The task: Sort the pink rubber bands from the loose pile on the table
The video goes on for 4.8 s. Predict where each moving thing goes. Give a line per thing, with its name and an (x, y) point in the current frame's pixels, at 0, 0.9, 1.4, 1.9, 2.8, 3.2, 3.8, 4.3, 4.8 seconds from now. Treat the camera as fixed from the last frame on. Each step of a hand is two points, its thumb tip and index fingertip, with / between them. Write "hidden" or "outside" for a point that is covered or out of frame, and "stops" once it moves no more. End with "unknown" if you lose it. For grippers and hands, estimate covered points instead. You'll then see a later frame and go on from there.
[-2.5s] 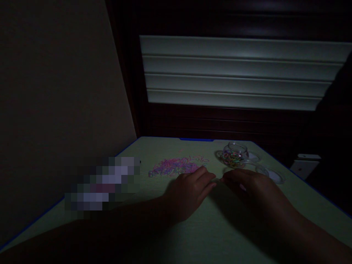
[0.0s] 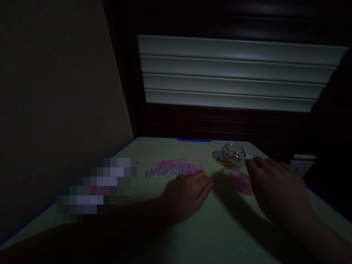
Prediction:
left hand: (210, 187)/(211, 187) (206, 183)/(207, 185) (201, 181)/(203, 183) (199, 182)/(201, 184) (200, 182)/(198, 187) (198, 183)/(200, 185) (198, 181)/(202, 183) (200, 180)/(203, 181) (202, 180)/(205, 181)
right hand: (259, 174)/(249, 172) (253, 176)/(246, 173) (238, 187)/(230, 189) (233, 194)/(229, 201) (232, 194)/(227, 200) (231, 192)/(226, 199) (233, 193)/(226, 198) (230, 189)/(224, 193) (225, 187)/(216, 184)

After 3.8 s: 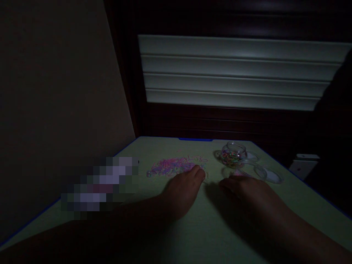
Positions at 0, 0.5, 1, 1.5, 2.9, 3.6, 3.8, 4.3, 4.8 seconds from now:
pink rubber band: hidden (209, 178) (214, 179) (212, 179) (214, 180) (216, 180) (217, 180) hidden hidden
left hand: (200, 180)/(203, 182) (201, 179)/(204, 180) (203, 179)/(206, 180) (204, 178)/(206, 180) (207, 183)/(209, 184) stops
right hand: (234, 192)/(227, 197) (231, 188)/(225, 191) (226, 186)/(217, 183) (223, 185)/(222, 195) (227, 186)/(221, 188) (234, 186)/(226, 189) (235, 188)/(226, 190) (255, 175)/(245, 171) (267, 177)/(257, 178)

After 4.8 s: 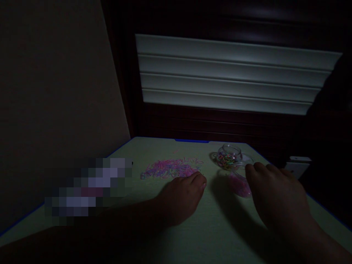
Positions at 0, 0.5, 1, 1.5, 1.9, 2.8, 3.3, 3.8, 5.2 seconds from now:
left hand: (203, 186)/(205, 189) (204, 186)/(205, 188) (201, 184)/(202, 186) (197, 183)/(199, 186) (196, 184)/(197, 188) (191, 187)/(199, 187) (199, 185)/(201, 184) (201, 186)/(203, 187) (203, 189)/(204, 189)
right hand: (261, 179)/(252, 181) (255, 178)/(247, 176) (230, 189)/(224, 192) (227, 197)/(221, 202) (226, 196)/(221, 203) (225, 196)/(222, 203) (226, 191)/(219, 196) (218, 190)/(216, 194) (224, 192)/(218, 197)

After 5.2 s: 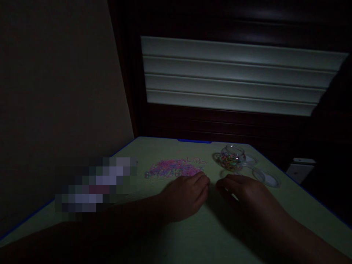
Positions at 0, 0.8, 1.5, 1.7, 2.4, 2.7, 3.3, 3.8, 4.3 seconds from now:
left hand: (207, 189)/(208, 189) (208, 189)/(209, 187) (207, 189)/(207, 189) (206, 189)/(206, 190) (207, 188)/(207, 189) (205, 186)/(205, 187) (195, 187)/(198, 182) (199, 180)/(199, 181) (197, 178)/(196, 182)
right hand: (227, 192)/(222, 197) (231, 186)/(229, 193) (262, 179)/(253, 179) (263, 179)/(254, 181) (258, 180)/(248, 178) (236, 186)/(229, 184) (224, 204)/(220, 207) stops

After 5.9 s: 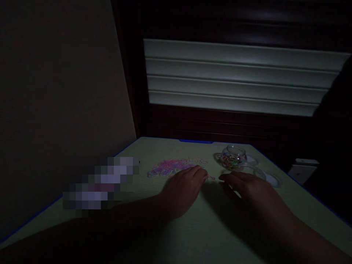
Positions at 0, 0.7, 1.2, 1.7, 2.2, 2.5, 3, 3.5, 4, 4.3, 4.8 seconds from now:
left hand: (205, 178)/(207, 179) (207, 182)/(209, 181) (207, 185)/(210, 183) (207, 185)/(211, 184) stops
right hand: (228, 186)/(220, 184) (225, 189)/(216, 182) (230, 187)/(219, 186) (229, 186)/(220, 187) (233, 187)/(221, 186) (232, 186)/(222, 184) (248, 178)/(241, 173) (264, 177)/(257, 177) (265, 178)/(259, 182) (266, 178)/(258, 183) (264, 178)/(257, 180)

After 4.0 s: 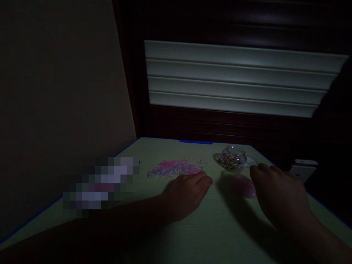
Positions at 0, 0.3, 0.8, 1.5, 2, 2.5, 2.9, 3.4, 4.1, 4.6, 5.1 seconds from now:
left hand: (206, 186)/(210, 187) (207, 186)/(211, 187) (207, 187)/(211, 187) (207, 187)/(209, 187) (196, 181)/(199, 180) (185, 182)/(191, 179) (187, 183)/(191, 180) (187, 185)/(189, 185) (190, 187)/(194, 187) (190, 189)/(193, 188) (192, 190)/(198, 188)
right hand: (265, 179)/(258, 183) (265, 179)/(258, 183) (263, 179)/(256, 181) (230, 192)/(227, 198) (229, 194)/(226, 200) (229, 194)/(224, 199) (229, 194)/(223, 200) (229, 196)/(224, 202) stops

